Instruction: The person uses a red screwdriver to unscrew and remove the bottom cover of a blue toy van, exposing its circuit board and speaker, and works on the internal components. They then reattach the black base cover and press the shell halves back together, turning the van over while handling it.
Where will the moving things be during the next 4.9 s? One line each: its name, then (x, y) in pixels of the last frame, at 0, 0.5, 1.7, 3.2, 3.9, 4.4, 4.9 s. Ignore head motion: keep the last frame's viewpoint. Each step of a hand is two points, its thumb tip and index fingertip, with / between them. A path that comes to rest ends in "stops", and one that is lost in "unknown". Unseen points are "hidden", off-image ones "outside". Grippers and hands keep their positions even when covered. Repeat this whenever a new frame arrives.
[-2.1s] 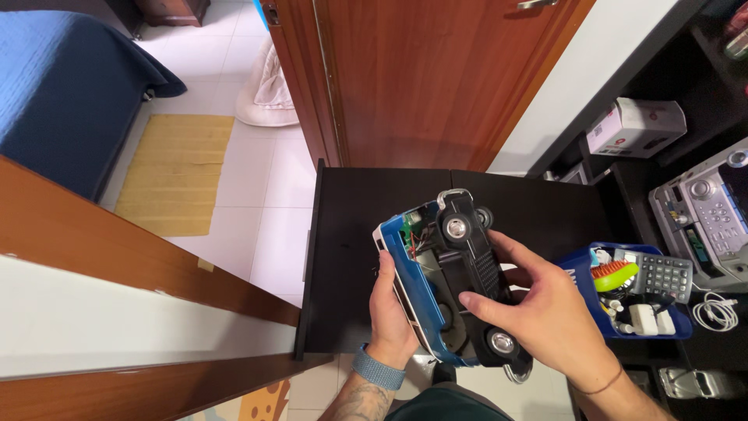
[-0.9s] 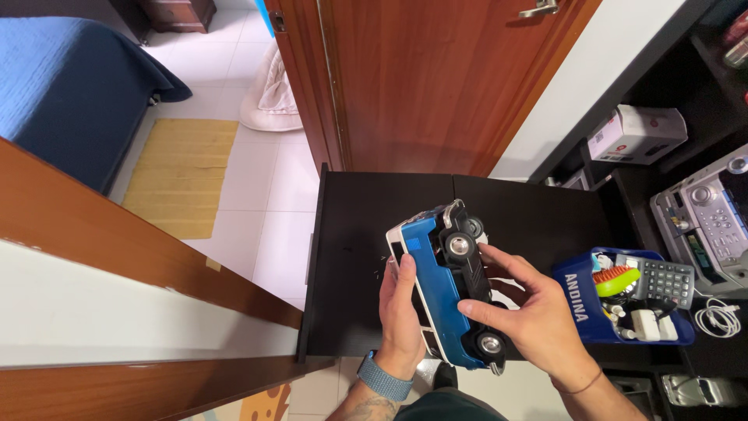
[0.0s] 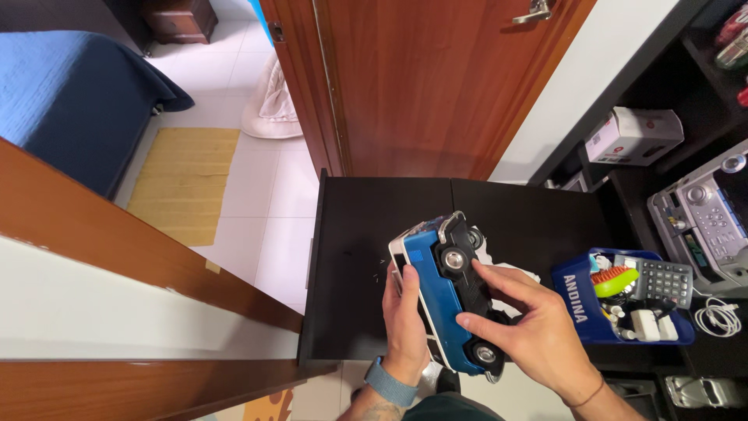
blue and white toy van with black base: (446, 296) (439, 288) (461, 292) (482, 301) (495, 299) (502, 290) (499, 282)
left hand: (406, 268)/(418, 254) (410, 276)/(408, 252) (481, 344)/(437, 251) (482, 360)/(448, 236) (494, 353)/(457, 237) (499, 351)/(461, 255) (498, 335)/(456, 249)
right hand: (463, 324)/(470, 263) (452, 308)/(469, 253) (489, 332)/(503, 273) (476, 356)/(484, 251) (489, 357)/(508, 231) (516, 341)/(528, 204) (509, 325)/(486, 249)

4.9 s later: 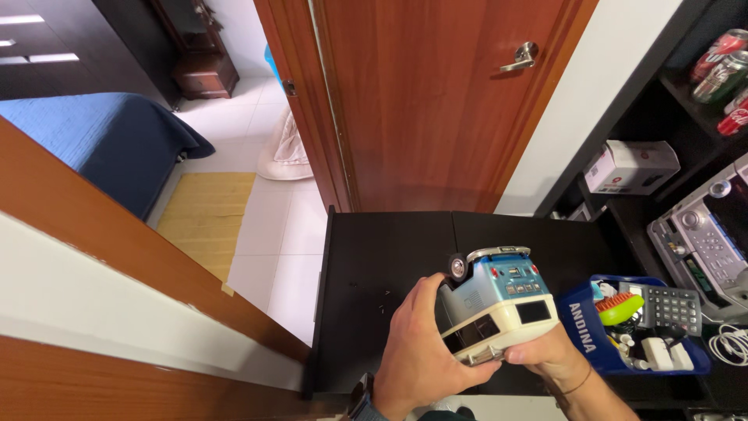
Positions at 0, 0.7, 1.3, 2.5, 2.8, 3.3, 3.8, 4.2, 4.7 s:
blue and white toy van with black base: (497, 306) (492, 283) (468, 291) (432, 319) (432, 297) (421, 305) (420, 293) (437, 285) (427, 291)
left hand: (497, 359)/(452, 274) (504, 346)/(446, 261) (482, 358)/(442, 251) (433, 378)/(421, 263) (428, 343)/(412, 248) (393, 302)/(399, 273) (367, 270)/(394, 255) (408, 261)/(416, 251) (418, 272)/(434, 270)
right hand: (510, 350)/(485, 276) (506, 335)/(482, 282) (467, 347)/(483, 270) (429, 384)/(468, 267) (432, 355)/(472, 269) (449, 356)/(441, 293) (473, 323)/(456, 280) (452, 301)/(439, 282) (454, 291)/(434, 283)

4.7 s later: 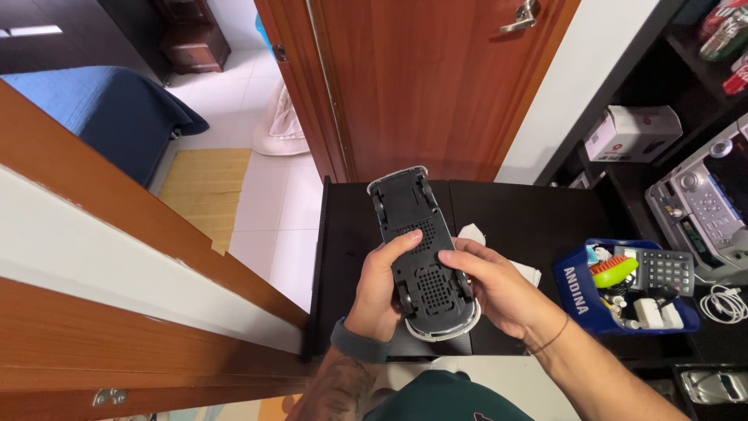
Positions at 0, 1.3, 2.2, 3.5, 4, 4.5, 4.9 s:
blue and white toy van with black base: (422, 254) (434, 254) (418, 245) (417, 238) (418, 229) (420, 227) (409, 221)
left hand: (413, 235)/(429, 233) (390, 232)/(424, 221) (407, 238)/(386, 215) (370, 210)/(413, 197) (418, 239)/(420, 218) (421, 235)/(414, 210) (408, 228)/(410, 210)
right hand: (449, 253)/(429, 247) (463, 238)/(442, 249) (425, 270)/(443, 211) (425, 319)/(441, 261) (451, 327)/(446, 271) (458, 289)/(450, 239) (464, 264)/(445, 236)

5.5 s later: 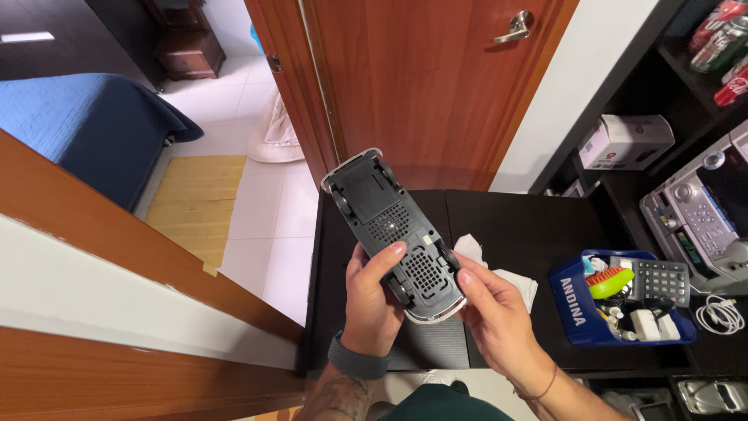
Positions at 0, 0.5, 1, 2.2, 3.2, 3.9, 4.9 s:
blue and white toy van with black base: (394, 236) (405, 258) (427, 277) (452, 276) (475, 278) (475, 275) (461, 299)
left hand: (396, 248)/(394, 226) (413, 277)/(410, 238) (434, 312)/(434, 258) (470, 339)/(430, 226) (496, 314)/(432, 225) (511, 304)/(426, 226) (494, 293)/(448, 236)
right hand: (466, 275)/(444, 256) (443, 308)/(448, 250) (431, 299)/(451, 224) (458, 325)/(454, 229) (491, 327)/(462, 239) (499, 304)/(464, 257) (497, 293)/(471, 257)

